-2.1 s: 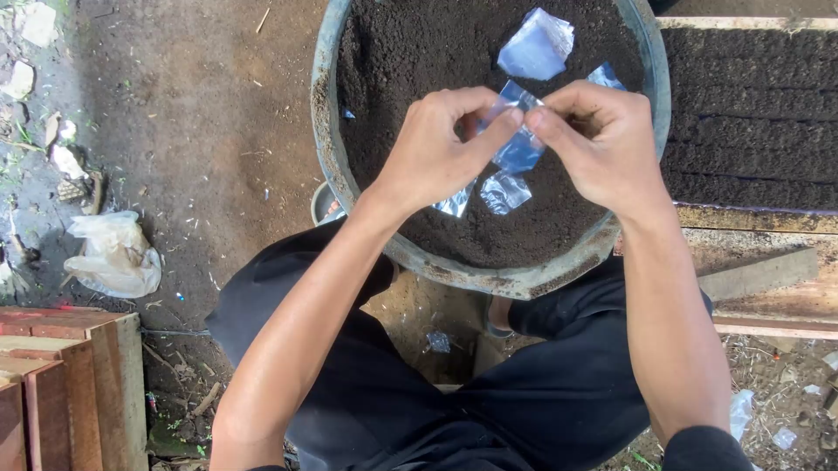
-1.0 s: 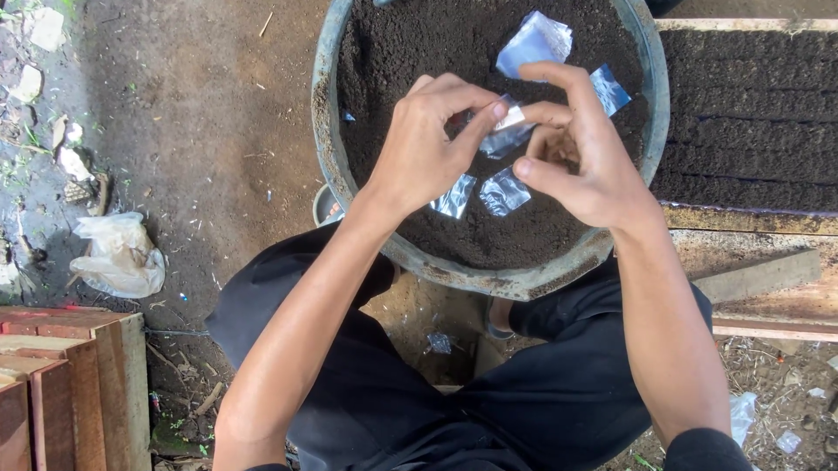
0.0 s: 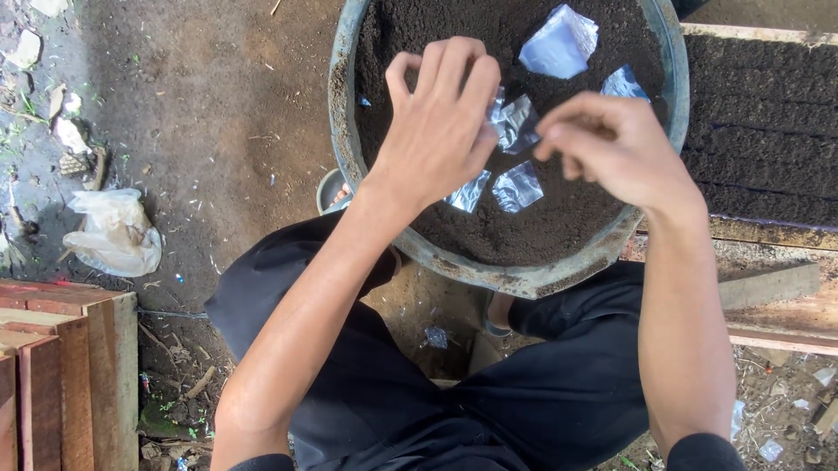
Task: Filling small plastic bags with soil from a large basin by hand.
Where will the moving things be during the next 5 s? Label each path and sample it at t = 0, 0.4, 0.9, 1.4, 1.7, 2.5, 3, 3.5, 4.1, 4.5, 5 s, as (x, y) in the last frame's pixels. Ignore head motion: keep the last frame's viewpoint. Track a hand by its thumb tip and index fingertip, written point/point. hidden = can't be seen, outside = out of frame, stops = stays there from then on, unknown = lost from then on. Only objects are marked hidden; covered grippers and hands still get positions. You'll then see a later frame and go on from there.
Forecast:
small clear plastic bag: (495, 107) (476, 127) (487, 149) (488, 154) (465, 125) (452, 115) (458, 117) (462, 112) (469, 112) (515, 168) (530, 186)
small crinkled plastic bag: (517, 187) (496, 202) (495, 212) (499, 219) (488, 185) (470, 197) (461, 203) hidden hidden hidden hidden
left hand: (465, 120)/(483, 92) (490, 138)/(494, 113) (497, 165)/(499, 140) (495, 174)/(494, 141) (469, 143)/(468, 109) (450, 148)/(448, 109) (464, 148)/(457, 110) (469, 145)/(462, 107) (491, 144)/(481, 109) (521, 190)/(516, 162) (536, 209)/(532, 181)
right hand: (555, 135)/(537, 136) (505, 185)/(536, 201) (501, 194)/(532, 213) (482, 206)/(525, 205) (492, 194)/(524, 212) (459, 227)/(461, 177) (446, 246)/(452, 231) (459, 255)/(470, 248) (572, 85)/(549, 103) (684, 65)/(650, 132) (653, 72)/(620, 141)

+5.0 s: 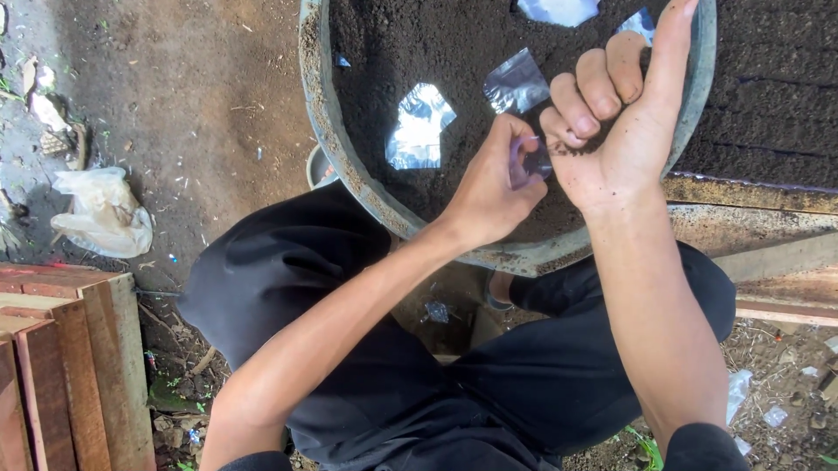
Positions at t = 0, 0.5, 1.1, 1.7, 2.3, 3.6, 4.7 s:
small clear plastic bag: (530, 158) (527, 163) (529, 166) (533, 165) (531, 164) (501, 159) (518, 165)
left hand: (537, 183)/(532, 152) (536, 187)/(532, 155) (538, 188)/(536, 157) (544, 186)/(540, 159) (543, 187)/(536, 158) (462, 110)/(525, 140) (495, 133)/(526, 135)
right hand: (681, 13)/(635, 104) (667, 29)/(622, 120) (646, 28)/(618, 120) (640, 34)/(614, 128) (625, 50)/(605, 135) (682, 58)/(646, 114) (613, 60)/(597, 132)

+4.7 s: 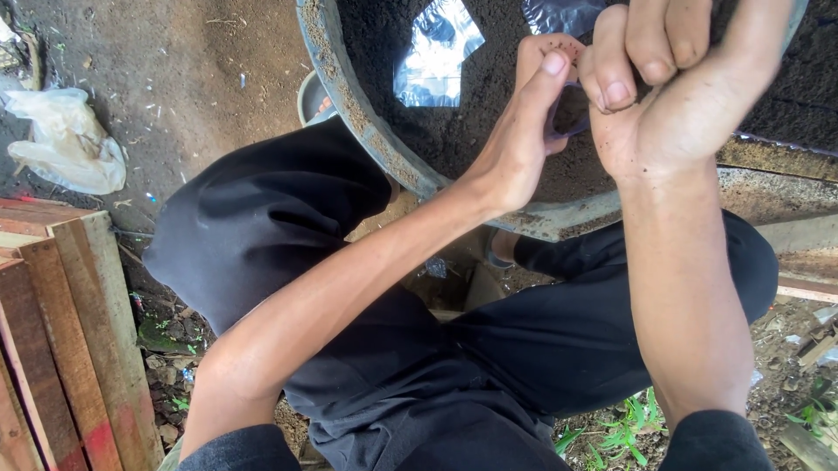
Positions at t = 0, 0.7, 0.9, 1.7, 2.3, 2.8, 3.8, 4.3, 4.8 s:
small clear plastic bag: (568, 111) (570, 101) (569, 101) (561, 91) (566, 68) (593, 56) (722, 142) (717, 161) (724, 152)
left hand: (551, 64)/(580, 72) (544, 56)/(582, 48) (545, 59)/(583, 45) (514, 25)/(590, 49) (504, 35)/(569, 38) (492, 53)/(577, 11) (557, 21)/outside (556, 29)/outside (558, 31)/outside
right hand: outside/(690, 70) outside/(723, 94) outside/(729, 94) (688, 121)/(648, 55) (536, 81)/(552, 75) (550, 66)/(571, 75) (713, 139)/(703, 137) (712, 176)/(732, 156) (706, 192)/(742, 163)

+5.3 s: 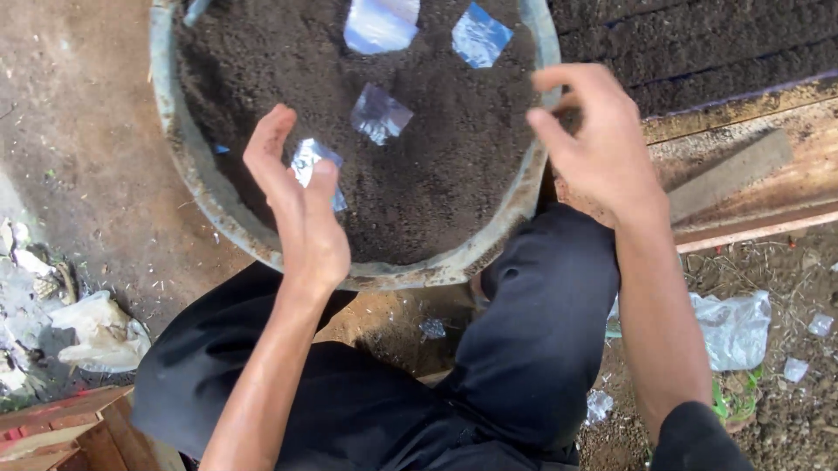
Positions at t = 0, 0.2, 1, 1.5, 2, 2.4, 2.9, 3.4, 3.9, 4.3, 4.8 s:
small clear plastic bag: (381, 114) (381, 114) (369, 162) (353, 152) (360, 147) (345, 143) (366, 146) (355, 152) (357, 155) (363, 162) (383, 156)
left hand: (323, 164)/(285, 116) (268, 167)/(236, 110) (309, 170)/(323, 179) (294, 159)/(300, 160) (297, 171)/(308, 166) (272, 164)/(285, 170) (281, 172)/(287, 165) (291, 172)/(285, 165) (297, 167)/(289, 166) (309, 164)/(299, 162) (346, 169)/(327, 170)
right hand: (536, 112)/(533, 80) (460, 104)/(472, 80) (345, 187)/(358, 198) (349, 166)/(346, 127) (350, 207)/(318, 135) (347, 221)/(319, 188) (376, 228)/(319, 166) (393, 156)/(378, 148) (360, 187)/(366, 178) (336, 208)/(348, 177) (347, 189)/(358, 164)

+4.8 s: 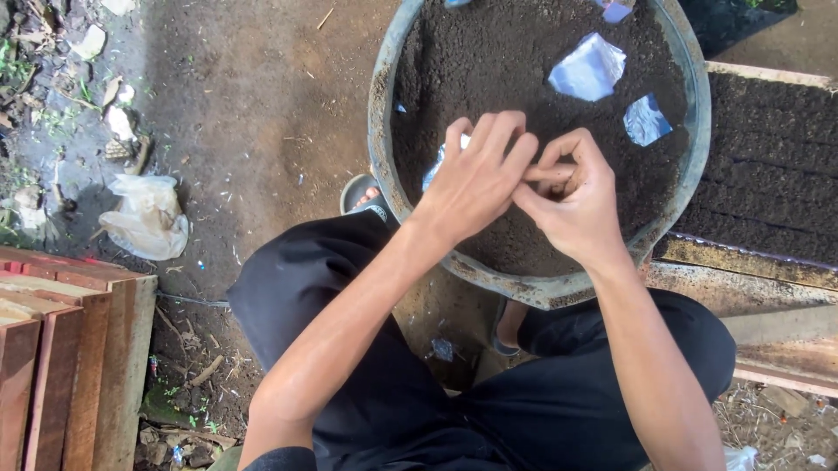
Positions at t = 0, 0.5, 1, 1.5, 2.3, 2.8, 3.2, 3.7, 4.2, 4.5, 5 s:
small clear plastic bag: (526, 173) (524, 168) (520, 161) (521, 171) (522, 160) (502, 144) (514, 148) (500, 143) (505, 151) (516, 176) (548, 208)
left hand: (524, 166)/(516, 160) (523, 142)/(506, 136) (508, 137)/(497, 135) (499, 141)/(509, 141) (511, 144)/(512, 133) (537, 149)/(519, 157) (540, 161)/(529, 159) (540, 159)/(505, 154) (536, 165)/(509, 157) (551, 182)/(531, 170) (559, 225)/(550, 207)
right hand: (516, 182)/(545, 166) (537, 174)/(575, 166) (530, 200)/(509, 159) (532, 209)/(512, 151) (556, 183)/(535, 152) (566, 188)/(621, 214) (510, 201)/(576, 239) (493, 220)/(546, 226) (503, 217)/(518, 241) (584, 140)/(568, 154) (693, 99)/(666, 147)

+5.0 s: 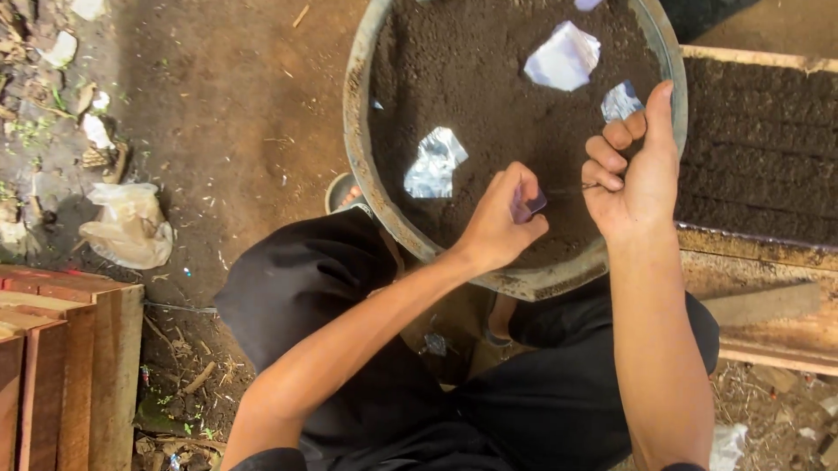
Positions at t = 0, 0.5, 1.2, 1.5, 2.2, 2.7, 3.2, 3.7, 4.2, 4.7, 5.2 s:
left hand: (541, 219)/(531, 202) (539, 226)/(532, 206) (538, 229)/(531, 210) (538, 232)/(532, 210) (535, 234)/(532, 209) (536, 235)/(533, 209) (531, 235)/(528, 211) (536, 234)/(530, 209) (538, 236)/(532, 207) stops
right hand: (669, 87)/(644, 137) (643, 105)/(622, 164) (633, 117)/(599, 181) (617, 114)/(592, 164) (613, 130)/(594, 183) (618, 127)/(600, 179) (600, 127)/(589, 180) (590, 128)/(592, 181) (602, 131)/(593, 182) (602, 136)/(599, 190) (592, 136)/(596, 184)

